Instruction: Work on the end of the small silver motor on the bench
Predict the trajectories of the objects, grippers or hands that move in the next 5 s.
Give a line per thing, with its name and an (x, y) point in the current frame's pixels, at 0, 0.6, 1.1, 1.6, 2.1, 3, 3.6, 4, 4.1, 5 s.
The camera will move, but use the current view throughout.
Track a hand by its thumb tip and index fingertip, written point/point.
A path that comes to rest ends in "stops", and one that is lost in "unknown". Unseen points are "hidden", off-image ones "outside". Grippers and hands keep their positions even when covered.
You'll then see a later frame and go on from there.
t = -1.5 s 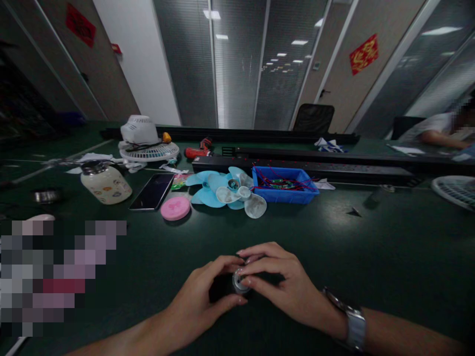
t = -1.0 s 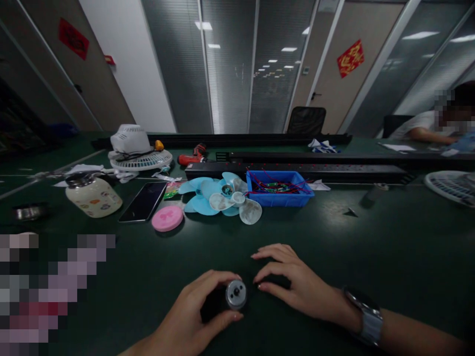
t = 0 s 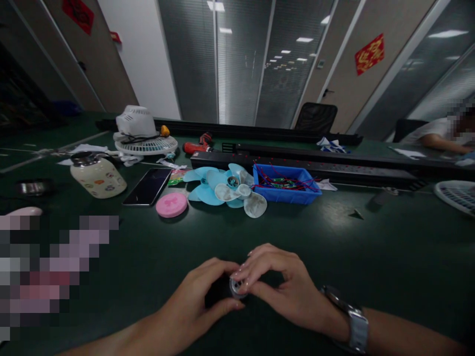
right hand: (240, 287)/(244, 288) (238, 299)/(239, 281) (260, 274)/(264, 267) (275, 287)/(265, 270) (246, 291)/(238, 280) (236, 288)/(234, 283) (269, 286)/(260, 268) (249, 294)/(246, 282) (240, 297)/(239, 287) (246, 302)/(243, 278)

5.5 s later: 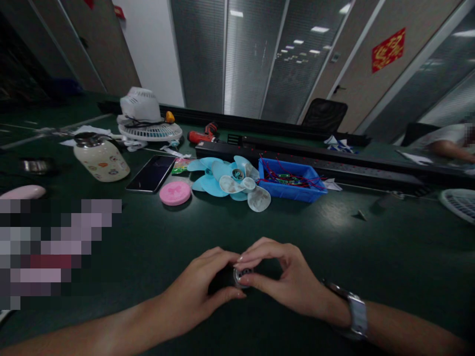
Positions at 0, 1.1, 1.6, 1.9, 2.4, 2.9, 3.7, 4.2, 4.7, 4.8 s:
right hand: (240, 285)/(235, 266) (253, 285)/(249, 267) (247, 289)/(246, 269) (241, 284)/(237, 270) (276, 277)/(274, 264) (274, 279)/(269, 269) (248, 289)/(242, 269) (263, 270)/(257, 261) (276, 281)/(267, 268) (274, 278)/(269, 270)

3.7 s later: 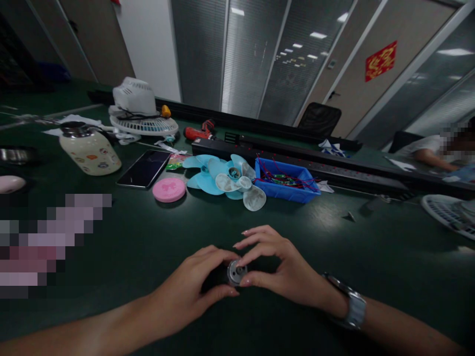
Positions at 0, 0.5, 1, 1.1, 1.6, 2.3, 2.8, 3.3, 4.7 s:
right hand: (242, 287)/(237, 267) (257, 268)/(252, 260) (269, 279)/(261, 266) (267, 276)/(262, 269) (236, 282)/(236, 269) (233, 283)/(236, 272) (232, 289)/(235, 270) (266, 275)/(265, 261) (237, 287)/(240, 267)

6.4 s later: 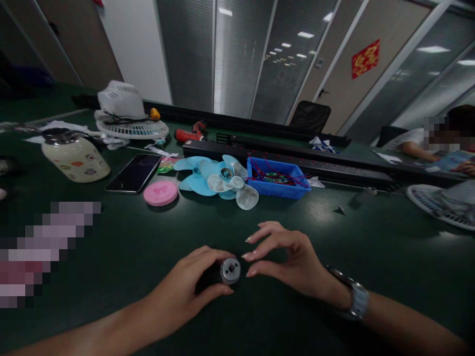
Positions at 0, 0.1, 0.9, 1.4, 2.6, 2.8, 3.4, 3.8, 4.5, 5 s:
right hand: (248, 278)/(252, 262) (237, 279)/(239, 267) (230, 274)/(224, 267) (249, 260)/(248, 250) (230, 276)/(229, 269) (230, 280)/(227, 272) (228, 283)/(230, 265) (249, 258)/(248, 254) (257, 279)/(251, 268) (231, 273)/(226, 269)

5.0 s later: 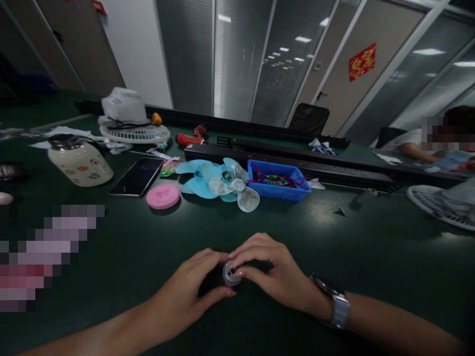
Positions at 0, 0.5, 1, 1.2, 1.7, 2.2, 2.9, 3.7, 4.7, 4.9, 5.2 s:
right hand: (233, 274)/(229, 270) (230, 276)/(225, 272) (235, 282)/(227, 266) (233, 281)/(231, 269) (231, 283)/(237, 271) (257, 262)/(255, 254) (259, 277)/(256, 263) (233, 283)/(230, 269) (254, 283)/(252, 266) (262, 291)/(255, 270) (260, 291)/(254, 271)

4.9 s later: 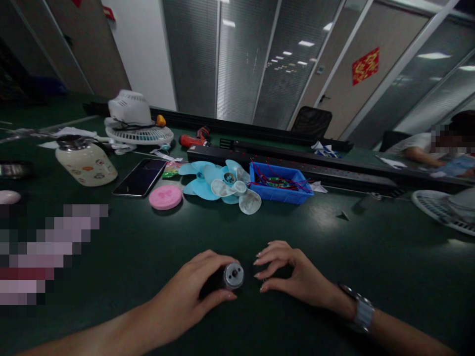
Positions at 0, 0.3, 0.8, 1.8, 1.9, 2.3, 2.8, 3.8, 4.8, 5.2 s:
left hand: (232, 294)/(241, 268) (232, 294)/(240, 269) (232, 294)/(239, 272) (231, 294)/(238, 273) (231, 293)/(239, 273) (233, 292)/(240, 272) (232, 293)/(241, 274) (226, 290)/(247, 264) (222, 284)/(240, 267) (226, 269)/(238, 265)
right hand: (262, 294)/(256, 273) (261, 295)/(255, 274) (238, 287)/(240, 275) (230, 299)/(229, 272) (231, 300)/(231, 276) (235, 295)/(242, 276) (235, 295)/(233, 275) (225, 302)/(220, 256) (225, 302)/(221, 266) (224, 304)/(222, 272)

